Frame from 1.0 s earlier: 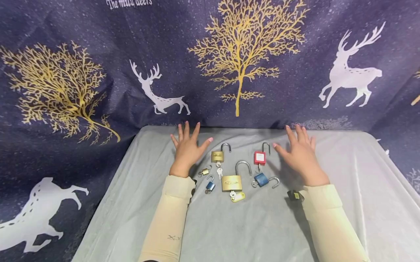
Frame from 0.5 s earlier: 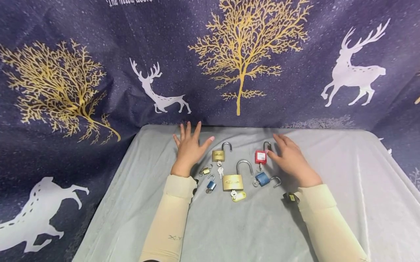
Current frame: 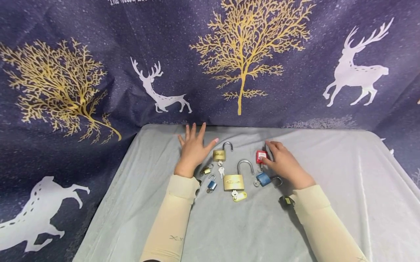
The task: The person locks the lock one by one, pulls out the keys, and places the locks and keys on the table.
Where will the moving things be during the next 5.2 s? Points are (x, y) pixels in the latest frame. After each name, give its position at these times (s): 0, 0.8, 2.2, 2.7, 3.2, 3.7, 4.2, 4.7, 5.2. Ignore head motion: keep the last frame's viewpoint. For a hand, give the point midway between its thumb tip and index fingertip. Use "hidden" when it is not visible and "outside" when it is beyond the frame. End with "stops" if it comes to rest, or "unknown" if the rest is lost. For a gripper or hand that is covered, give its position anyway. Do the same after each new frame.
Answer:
red padlock: (262, 156) (262, 156) (252, 151) (243, 159) (246, 158) (247, 153) (247, 149) (247, 147) (245, 145)
red padlock's keys on a ring: (261, 167) hidden hidden hidden hidden (258, 160) (258, 156) (257, 154) (255, 152)
right hand: (264, 150) (259, 157) (251, 152) (245, 160) (248, 158) (249, 155) (250, 151) stops

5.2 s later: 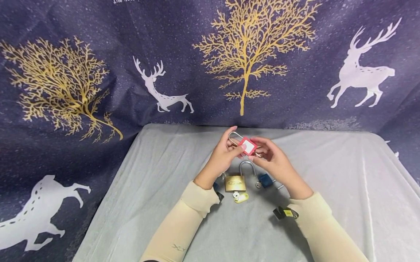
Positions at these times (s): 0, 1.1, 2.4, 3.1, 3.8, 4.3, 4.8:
red padlock: (247, 146) (244, 143) (244, 144) (239, 141) (229, 135) (217, 134) (200, 142)
red padlock's keys on a ring: (257, 154) (252, 151) (252, 151) (250, 149) (249, 147) (264, 146) (284, 148)
left hand: (240, 136) (236, 133) (235, 133) (230, 130) (221, 129) (213, 128) (195, 135)
right hand: (251, 149) (251, 153) (251, 152) (250, 150) (251, 150) (265, 146) (284, 149)

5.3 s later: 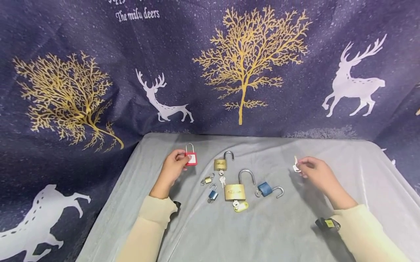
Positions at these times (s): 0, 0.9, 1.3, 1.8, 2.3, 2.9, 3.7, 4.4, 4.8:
red padlock: (191, 158) (189, 168) stops
red padlock's keys on a ring: (297, 165) (300, 176) (299, 174) (300, 175) stops
larger blue padlock: (265, 189) (265, 189) (265, 189) (265, 189) (265, 189) (265, 190) (265, 184) (254, 177) (252, 174)
blue padlock's silver key: (258, 194) (258, 194) (258, 194) (258, 194) (258, 194) (258, 193) (256, 184) (246, 180) hidden
left hand: (188, 155) (186, 164) (184, 164) (183, 165) (182, 166) (182, 162) (206, 161) (248, 175) (250, 174)
right hand: (298, 164) (302, 176) (299, 173) (279, 177) (267, 189) (265, 191) (264, 185) (254, 180) (251, 175)

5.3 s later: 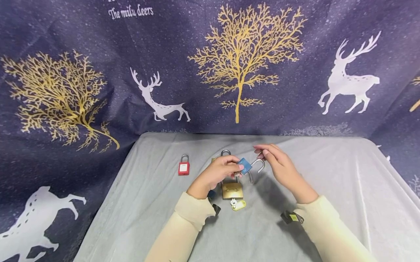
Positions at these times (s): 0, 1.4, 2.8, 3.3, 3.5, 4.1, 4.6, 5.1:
larger blue padlock: (244, 166) (246, 165) (247, 165) (247, 165) (247, 165) (243, 161) (237, 155) (238, 155)
blue padlock's silver key: hidden (241, 174) (240, 174) (240, 174) (241, 173) (241, 170) (242, 163) (243, 163)
left hand: (243, 168) (245, 165) (248, 162) (247, 163) (247, 163) (243, 158) (235, 154) (234, 153)
right hand: (260, 149) (250, 150) (250, 151) (249, 152) (249, 151) (247, 150) (244, 155) (242, 160)

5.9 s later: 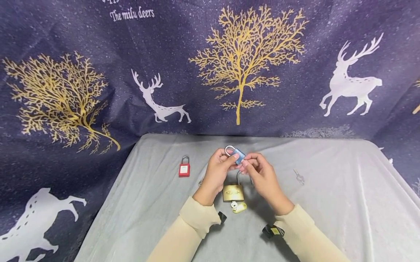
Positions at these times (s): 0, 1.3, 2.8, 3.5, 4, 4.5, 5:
larger blue padlock: (238, 156) (234, 153) (195, 150) (172, 162) (170, 171) (170, 175) (170, 176)
blue padlock's silver key: (243, 164) (243, 163) (269, 156) (294, 161) (303, 166) (305, 171) (306, 173)
left hand: (234, 155) (230, 153) (191, 147) (170, 158) (169, 167) (168, 173) (166, 173)
right hand: (244, 161) (241, 160) (271, 158) (295, 163) (305, 168) (308, 172) (310, 174)

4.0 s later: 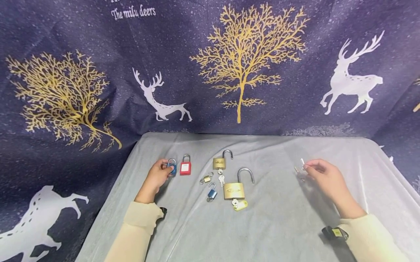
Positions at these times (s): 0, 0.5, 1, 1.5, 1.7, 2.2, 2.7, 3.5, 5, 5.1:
blue padlock's silver key: (304, 164) (306, 169) (307, 171) (308, 174) (308, 174) (307, 174) (307, 174) hidden (308, 176) (308, 176)
tiny brass padlock with key: (207, 178) (207, 178) (207, 178) (207, 178) (207, 178) (208, 179) (208, 178) (210, 172) (247, 166) (247, 167)
left hand: (170, 165) (170, 172) (168, 171) (183, 171) (195, 173) (204, 177) (206, 180) (209, 176) (247, 171) (247, 171)
right hand: (305, 166) (309, 170) (310, 172) (311, 174) (311, 175) (310, 175) (310, 175) (292, 165) (244, 157) (243, 158)

